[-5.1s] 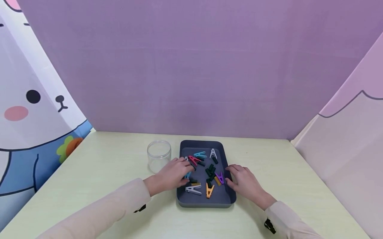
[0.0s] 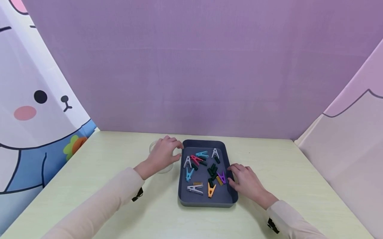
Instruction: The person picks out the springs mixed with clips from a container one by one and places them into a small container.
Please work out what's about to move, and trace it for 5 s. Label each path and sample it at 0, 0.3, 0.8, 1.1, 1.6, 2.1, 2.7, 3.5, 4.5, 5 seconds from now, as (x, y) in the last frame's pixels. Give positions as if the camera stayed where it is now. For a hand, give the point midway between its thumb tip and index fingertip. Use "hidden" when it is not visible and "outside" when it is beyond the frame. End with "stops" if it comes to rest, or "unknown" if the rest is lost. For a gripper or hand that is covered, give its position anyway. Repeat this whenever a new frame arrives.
yellow spring: (198, 183) (198, 183) (198, 183) (198, 183) (198, 183) (199, 184) (199, 181) (192, 162) (166, 145) (165, 146)
left hand: (181, 153) (189, 163) (195, 177) (196, 181) (196, 183) (195, 185) (196, 181) (189, 163) (162, 145) (161, 147)

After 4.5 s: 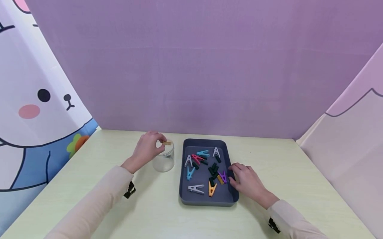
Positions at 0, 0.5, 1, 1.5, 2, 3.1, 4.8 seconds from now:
yellow spring: (167, 143) (166, 145) hidden hidden hidden (156, 160) (156, 160)
left hand: (163, 144) (162, 146) (163, 144) (164, 143) (174, 145) (195, 168) (198, 168)

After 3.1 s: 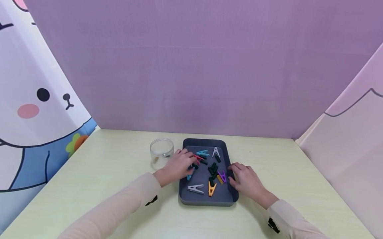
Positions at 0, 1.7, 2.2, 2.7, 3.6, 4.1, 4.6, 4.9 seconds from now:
dark green spring: (196, 167) (197, 167) (197, 165) (197, 162) (191, 148) (180, 141) (170, 140) (167, 143)
left hand: (194, 167) (198, 168) (199, 166) (199, 163) (191, 150) (178, 141) (168, 140) (165, 143)

